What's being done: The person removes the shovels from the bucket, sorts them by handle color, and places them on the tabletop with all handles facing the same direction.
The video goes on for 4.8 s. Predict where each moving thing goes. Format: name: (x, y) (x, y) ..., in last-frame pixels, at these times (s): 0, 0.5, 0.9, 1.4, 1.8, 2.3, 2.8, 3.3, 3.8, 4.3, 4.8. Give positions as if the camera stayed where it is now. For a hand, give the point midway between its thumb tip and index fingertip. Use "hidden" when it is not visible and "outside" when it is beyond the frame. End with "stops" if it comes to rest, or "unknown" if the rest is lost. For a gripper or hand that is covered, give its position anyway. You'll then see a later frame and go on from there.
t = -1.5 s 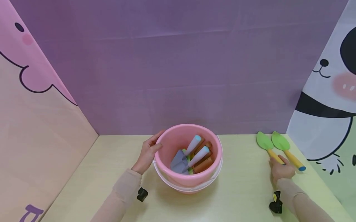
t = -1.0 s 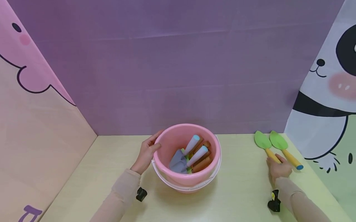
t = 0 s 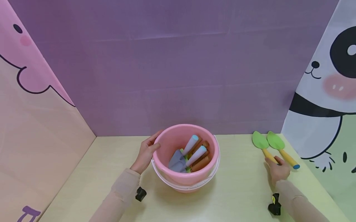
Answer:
right hand: (264, 155) (269, 156) (273, 151) (265, 137) (248, 134) (215, 136) (197, 137) (186, 137) (184, 148) (183, 153) (186, 150)

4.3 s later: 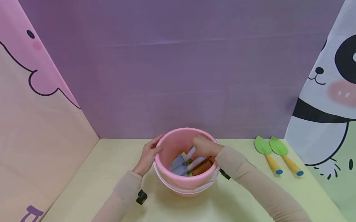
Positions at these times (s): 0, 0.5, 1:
light blue triangular shovel: (186, 158) (187, 157) (189, 149)
right hand: (184, 156) (188, 153) (190, 146)

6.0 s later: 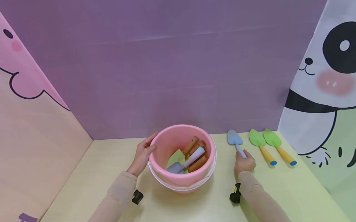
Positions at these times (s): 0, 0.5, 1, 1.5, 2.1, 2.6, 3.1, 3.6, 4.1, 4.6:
right hand: (235, 149) (235, 150) (235, 151) (236, 153) (236, 154) (239, 152) (231, 134) (216, 134) (196, 143) (190, 149)

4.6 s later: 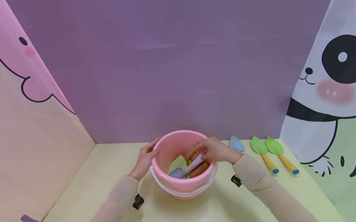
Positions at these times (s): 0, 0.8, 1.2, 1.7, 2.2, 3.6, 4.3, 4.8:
light blue pointed shovel: (186, 171) (186, 171) (186, 171) (186, 171) (185, 170) (185, 170) (190, 164) (194, 152)
right hand: (192, 154) (188, 157) (187, 159) (188, 160) (183, 162) (183, 168) (187, 160) (199, 148)

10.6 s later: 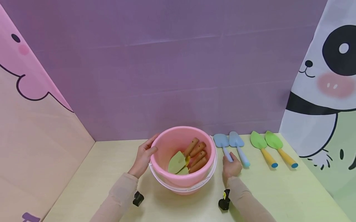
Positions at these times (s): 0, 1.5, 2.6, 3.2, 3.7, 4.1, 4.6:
right hand: (222, 154) (222, 155) (222, 140) (209, 135) (199, 137) (199, 136) (203, 136)

